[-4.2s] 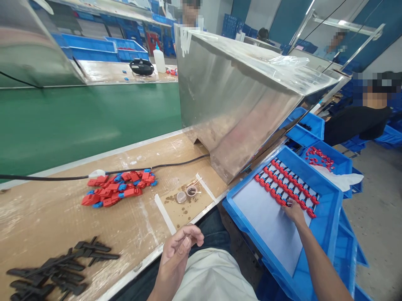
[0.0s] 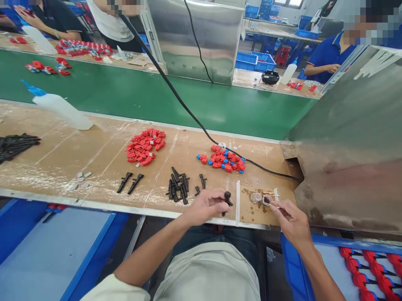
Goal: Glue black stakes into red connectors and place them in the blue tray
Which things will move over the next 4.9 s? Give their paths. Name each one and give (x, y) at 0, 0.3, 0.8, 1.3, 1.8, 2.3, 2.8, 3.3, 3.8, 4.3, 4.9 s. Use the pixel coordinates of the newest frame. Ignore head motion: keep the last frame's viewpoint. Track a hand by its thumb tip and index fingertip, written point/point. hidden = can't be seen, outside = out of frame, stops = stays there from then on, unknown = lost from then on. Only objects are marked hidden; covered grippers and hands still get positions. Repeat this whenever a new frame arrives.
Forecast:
black plastic stake: (226, 201) (245, 208) (245, 205) (246, 213) (249, 211) (253, 211) (253, 213) (252, 212) (245, 216) (243, 210) (241, 210)
wooden glue swab: (271, 203) (274, 201) (273, 202) (280, 213) (276, 202) (285, 208) (267, 210) (264, 210) (257, 211) (253, 212) (250, 203)
left hand: (231, 206)/(231, 207) (250, 208)/(252, 205) (251, 203)/(252, 200) (250, 210)/(244, 204) (254, 206)/(255, 207) (256, 207)/(256, 207) (257, 209)/(259, 210) (257, 210)/(255, 208) (251, 210)/(246, 210) (250, 210)/(243, 207) (244, 210)/(242, 207)
right hand: (273, 206)/(269, 205) (279, 203)/(276, 204) (282, 204)/(280, 207) (278, 211)/(278, 213) (282, 206)/(281, 213) (290, 208)/(288, 219) (275, 214)/(273, 220) (274, 216)/(267, 216) (270, 229)/(253, 227) (263, 221)/(255, 217) (260, 204)/(256, 210)

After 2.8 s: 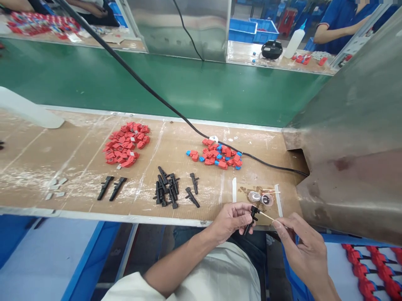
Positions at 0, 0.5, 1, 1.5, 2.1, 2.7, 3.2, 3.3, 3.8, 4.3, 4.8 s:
black plastic stake: (251, 219) (249, 219) (241, 224) (238, 218) (236, 218) (231, 218) (228, 225) (228, 225) (229, 225) (228, 221) (224, 220)
wooden glue swab: (267, 217) (263, 216) (254, 222) (251, 221) (247, 213) (241, 216) (274, 211) (283, 208) (275, 203) (272, 201) (262, 201)
left hand: (255, 218)/(257, 213) (255, 218)/(252, 211) (246, 219)/(242, 215) (245, 222)/(239, 212) (239, 220)/(238, 212) (235, 216)/(234, 210) (227, 222)/(236, 216) (227, 221)/(236, 216) (227, 222)/(235, 218) (230, 216)/(235, 214) (221, 217)/(230, 212)
right hand: (276, 221)/(274, 228) (275, 224)/(266, 224) (269, 245)/(249, 242) (261, 232)/(251, 229) (257, 214)/(252, 222) (249, 226)/(242, 226) (285, 215)/(283, 217) (291, 212)/(290, 216) (282, 207)/(281, 209) (274, 203)/(272, 203) (256, 190)/(257, 184)

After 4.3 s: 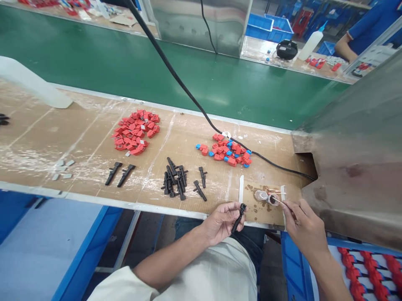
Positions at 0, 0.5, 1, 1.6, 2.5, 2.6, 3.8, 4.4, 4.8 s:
black plastic stake: (239, 218) (234, 217) (212, 208) (227, 210) (235, 214) (234, 215) (234, 220) (239, 222) (238, 220)
red connector with blue tip: hidden hidden (227, 155) (247, 205) (254, 219) (254, 221) (264, 218) (255, 214) (251, 215)
left hand: (242, 213)/(245, 212) (233, 213)/(240, 210) (210, 204)/(218, 198) (226, 208)/(230, 200) (237, 211)/(237, 204) (236, 211)/(236, 204) (236, 218)/(236, 209) (243, 227)/(240, 215) (242, 227)/(236, 217)
right hand: (283, 204)/(281, 204) (271, 190)/(271, 185) (227, 158)/(227, 160) (250, 200)/(247, 200) (258, 220)/(250, 208) (260, 224)/(252, 210) (266, 224)/(256, 208) (257, 218)/(249, 212) (251, 217)/(246, 212)

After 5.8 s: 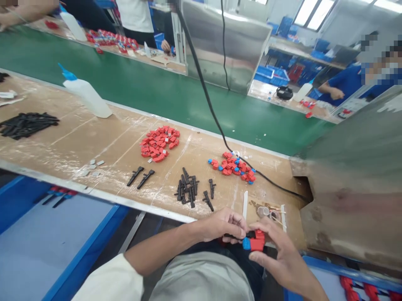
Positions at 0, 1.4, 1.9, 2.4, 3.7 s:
black plastic stake: (247, 235) (262, 284) outside (271, 294) outside
red connector with blue tip: (255, 242) (262, 297) outside outside outside
left hand: (250, 238)/(245, 235) (245, 274)/(248, 266) (255, 293)/(252, 280) (259, 293)/(256, 268) (266, 289)/(284, 286)

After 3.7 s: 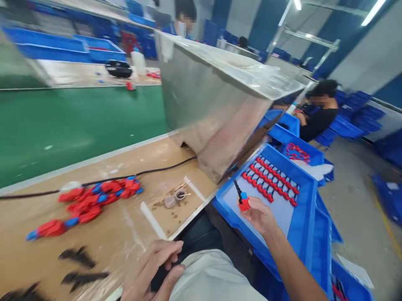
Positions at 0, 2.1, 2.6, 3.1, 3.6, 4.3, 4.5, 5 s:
black plastic stake: (240, 191) hidden hidden hidden (265, 197) stops
red connector with blue tip: (244, 204) hidden hidden hidden (261, 203) stops
black plastic stake: (78, 257) (78, 257) (70, 247) (105, 233) (161, 241) (136, 237) (140, 238) (164, 232)
left hand: (177, 263)/(183, 245) (17, 237)/(43, 214) (59, 250)/(84, 235) (84, 243)/(103, 232) (151, 246)/(153, 232) (122, 232)/(133, 225) (134, 230)/(140, 225) (162, 230)/(167, 223)

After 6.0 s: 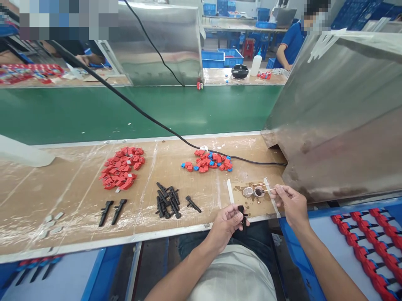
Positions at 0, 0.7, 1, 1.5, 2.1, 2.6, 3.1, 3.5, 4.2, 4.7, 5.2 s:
wooden glue swab: (268, 191) (264, 211) (261, 211) (253, 214) (247, 216) (244, 217) (240, 221) (240, 224) (238, 214) (248, 207) (257, 191)
black plastic stake: (242, 217) (250, 221) (249, 221) (245, 221) (242, 220) (240, 220) (233, 228) (234, 222) (229, 229) (227, 228) (226, 221)
left hand: (246, 214)/(245, 211) (252, 216)/(254, 216) (251, 215)/(252, 215) (248, 216)/(248, 216) (243, 219)/(244, 214) (241, 219)/(240, 216) (235, 223)/(238, 222) (239, 224)/(237, 221) (231, 224)/(239, 222) (228, 223)/(236, 220) (226, 217)/(234, 214)
right hand: (275, 185)/(273, 191) (274, 213)/(269, 211) (271, 214)/(265, 213) (267, 219)/(257, 217) (262, 223)/(254, 221) (258, 226)/(251, 226) (258, 233)/(245, 234) (256, 231)/(247, 231) (246, 211)/(247, 214) (258, 203)/(256, 207) (263, 191)/(261, 192)

